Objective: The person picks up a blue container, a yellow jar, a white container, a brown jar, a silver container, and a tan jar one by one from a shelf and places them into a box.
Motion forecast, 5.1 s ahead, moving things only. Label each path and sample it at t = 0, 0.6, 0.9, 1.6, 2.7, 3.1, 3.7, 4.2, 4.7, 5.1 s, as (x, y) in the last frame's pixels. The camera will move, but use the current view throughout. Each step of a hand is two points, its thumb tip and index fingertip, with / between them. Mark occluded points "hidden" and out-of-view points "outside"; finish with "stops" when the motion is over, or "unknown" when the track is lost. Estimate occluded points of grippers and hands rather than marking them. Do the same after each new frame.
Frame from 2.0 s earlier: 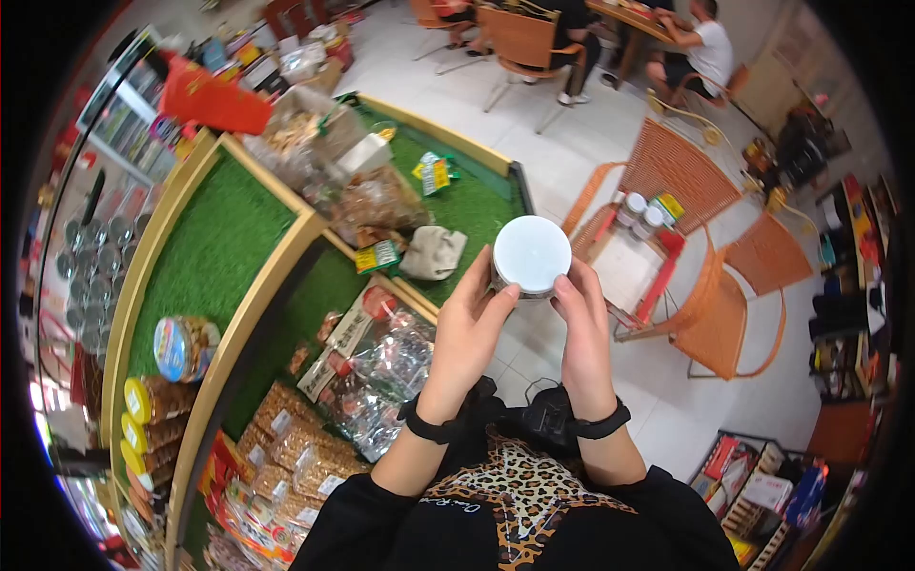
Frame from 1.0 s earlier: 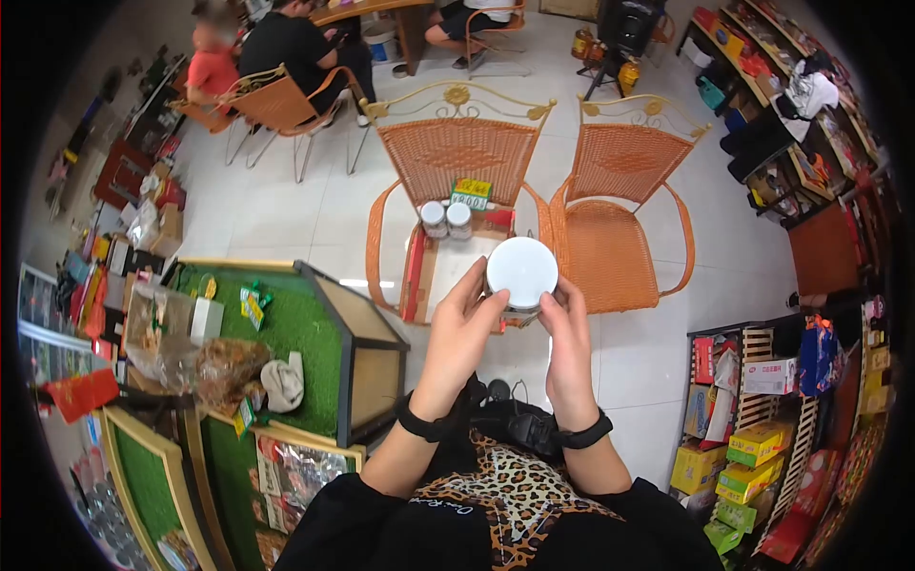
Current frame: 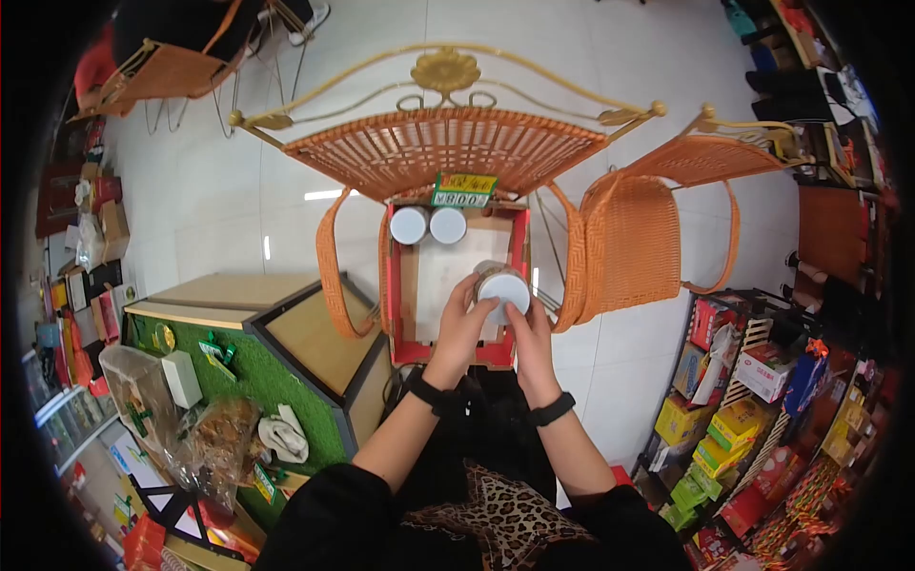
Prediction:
white-lidded jar: (502, 294) (489, 226) stops
left hand: (494, 299)/(479, 274) (499, 233)/(473, 218) (478, 240)/(467, 231) (342, 448)/(342, 417) outside outside outside outside outside outside
right hand: (511, 303)/(516, 286) (492, 234)/(499, 222) (491, 250)/(506, 239) (558, 329)/(542, 317) outside outside outside outside outside outside

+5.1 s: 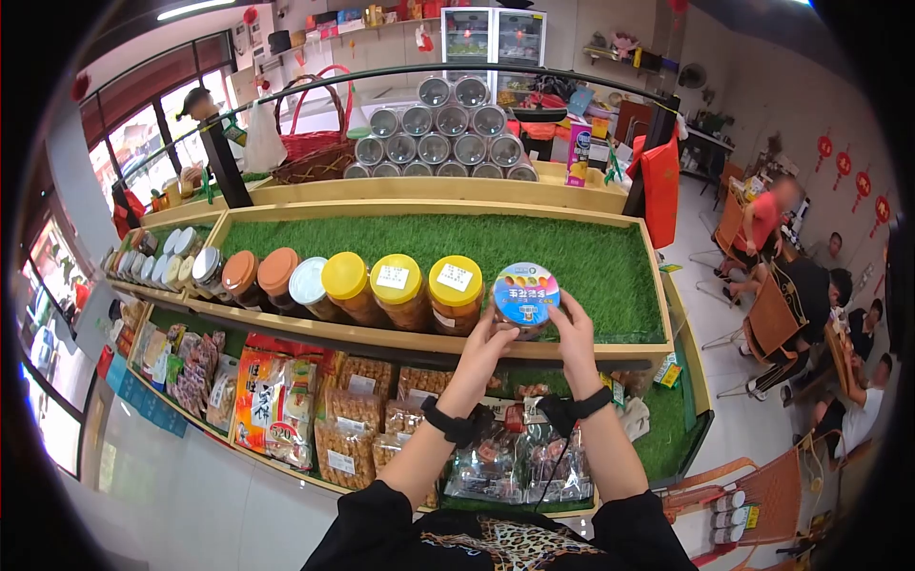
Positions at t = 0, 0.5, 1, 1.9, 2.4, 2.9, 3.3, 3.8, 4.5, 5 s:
blue-lidded peanut container: (526, 298) (573, 350) (593, 448) (732, 570) outside (785, 527) (742, 530) (712, 513) stops
left hand: (514, 327)/(498, 300) (536, 386)/(532, 347) (556, 447)/(564, 435) (728, 563)/(729, 554) (754, 561)/(753, 559) (788, 511)/(788, 508) (739, 519)/(737, 517) (715, 511)/(709, 509) (753, 483)/(744, 480) (785, 472)/(779, 469)
right hand: (548, 305)/(554, 288) (600, 374)/(610, 347) (605, 473)/(623, 456) outside outside (783, 541)/(783, 543) (748, 541)/(747, 542) (716, 522)/(710, 524) (752, 527)/(746, 526) (787, 528)/(784, 524)

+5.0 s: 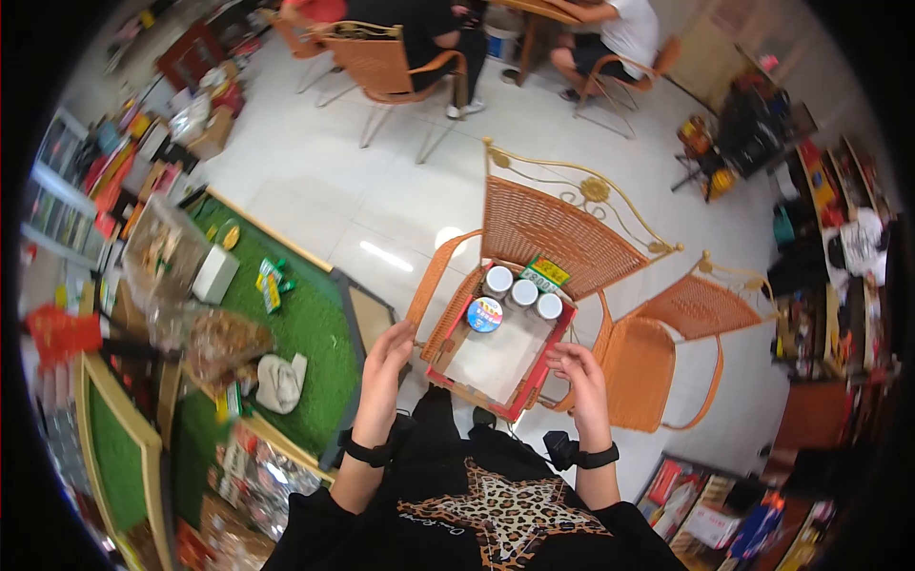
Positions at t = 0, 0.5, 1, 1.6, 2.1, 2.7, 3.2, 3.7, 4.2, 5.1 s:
yellow-lidded jar with white label: (133, 539) (133, 539) (133, 539) (133, 539) (133, 539) (133, 539) (133, 539) (129, 535) (137, 545) outside
left hand: (405, 342)/(409, 322) (358, 514)/(346, 493) outside outside outside outside unknown
right hand: (563, 359)/(556, 347) (474, 442)/(457, 434) (363, 538)/(353, 533) outside outside (205, 560)/(204, 558) (135, 564)/(125, 547) (131, 549)/(123, 531) (141, 563)/(131, 547) outside

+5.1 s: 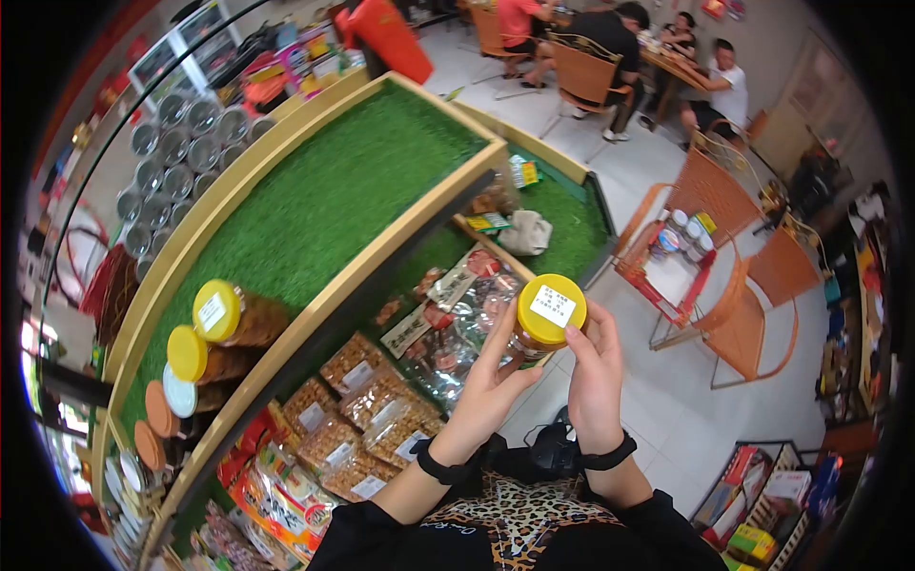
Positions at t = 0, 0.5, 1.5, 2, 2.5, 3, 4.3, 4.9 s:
yellow-lidded jar with white label: (548, 314) (714, 314) (778, 266) (750, 232) (714, 243) (691, 251) stops
left hand: (539, 373)/(513, 302) (711, 342)/(703, 296) (777, 267)/(773, 251) (750, 228)/(743, 220) (713, 241)/(706, 236) (692, 248)/(686, 245) (689, 180)/(677, 177) (682, 222)/(661, 214)
right hand: (570, 327)/(580, 298) (733, 327)/(735, 310) (789, 279)/(790, 274) (760, 237)/(761, 237) (726, 242)/(723, 244) (700, 251)/(697, 252) (759, 239)/(752, 238) (759, 239)/(750, 235)

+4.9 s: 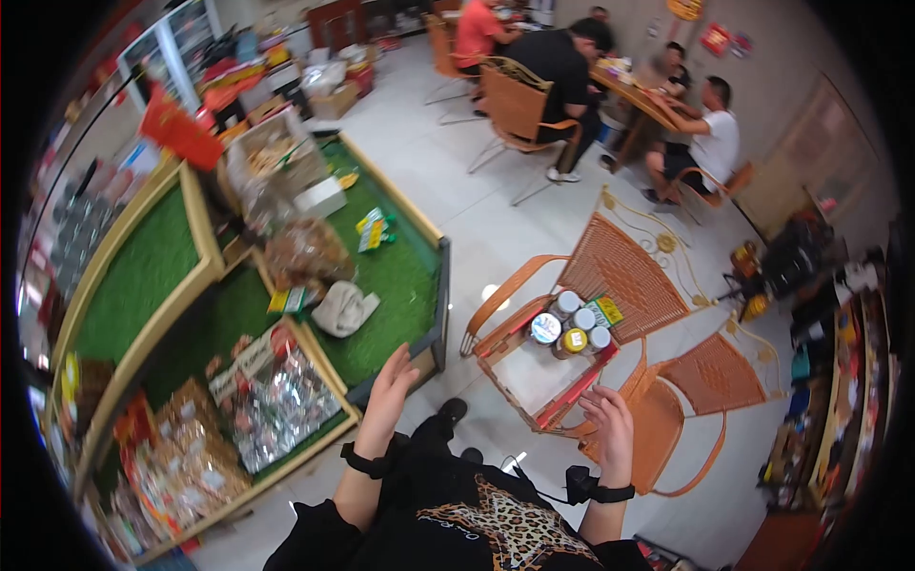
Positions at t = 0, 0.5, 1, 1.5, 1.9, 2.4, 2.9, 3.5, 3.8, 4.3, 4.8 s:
yellow-lidded jar with white label: hidden (86, 370) (86, 370) (86, 370) (86, 370) (86, 370) (86, 370) (84, 365) (87, 365) (84, 374) (95, 423)
left hand: (413, 370)/(405, 346) (315, 490)/(303, 464) (227, 557)/(220, 539) outside/(194, 561) (165, 542)/(166, 531) (141, 494)/(146, 483) (85, 438)/(87, 417) (75, 399)/(78, 378) (83, 402)/(75, 376) (88, 416)/(72, 385) (101, 466)/(84, 426)
right hand: (604, 400)/(594, 388) (499, 425)/(485, 416) (317, 479)/(311, 470) (218, 500)/(218, 495) (178, 452)/(179, 449) (152, 424)/(153, 422) (92, 412)/(92, 395) (78, 379)/(80, 355) (83, 381)/(81, 354) (82, 401)/(78, 369) (90, 454)/(84, 418)

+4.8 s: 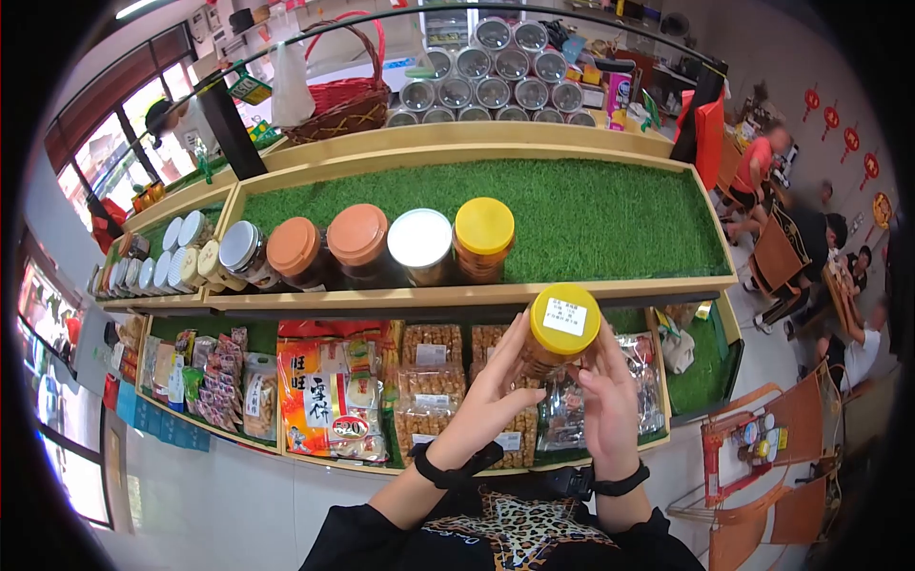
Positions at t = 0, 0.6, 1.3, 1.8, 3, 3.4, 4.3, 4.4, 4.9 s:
yellow-lidded jar with white label: (560, 327) (576, 397) (745, 486) (773, 517) (821, 457) (832, 453) (766, 464) (764, 464) (778, 458)
left hand: (538, 399)/(525, 315) (546, 447)/(554, 383) (721, 509)/(741, 467) (761, 526)/(775, 501) (820, 453)/(820, 446) (832, 450)/(831, 444) (769, 462)/(763, 460) (766, 465)/(759, 463) (783, 437)/(771, 435)
right hand: (581, 378)/(593, 315) (590, 437)/(605, 393) (741, 527)/(758, 494) (767, 547)/(777, 526) (822, 471)/(821, 468) (834, 467)/(831, 464) (768, 473)/(765, 471) (767, 471)/(763, 469) (788, 474)/(778, 478)

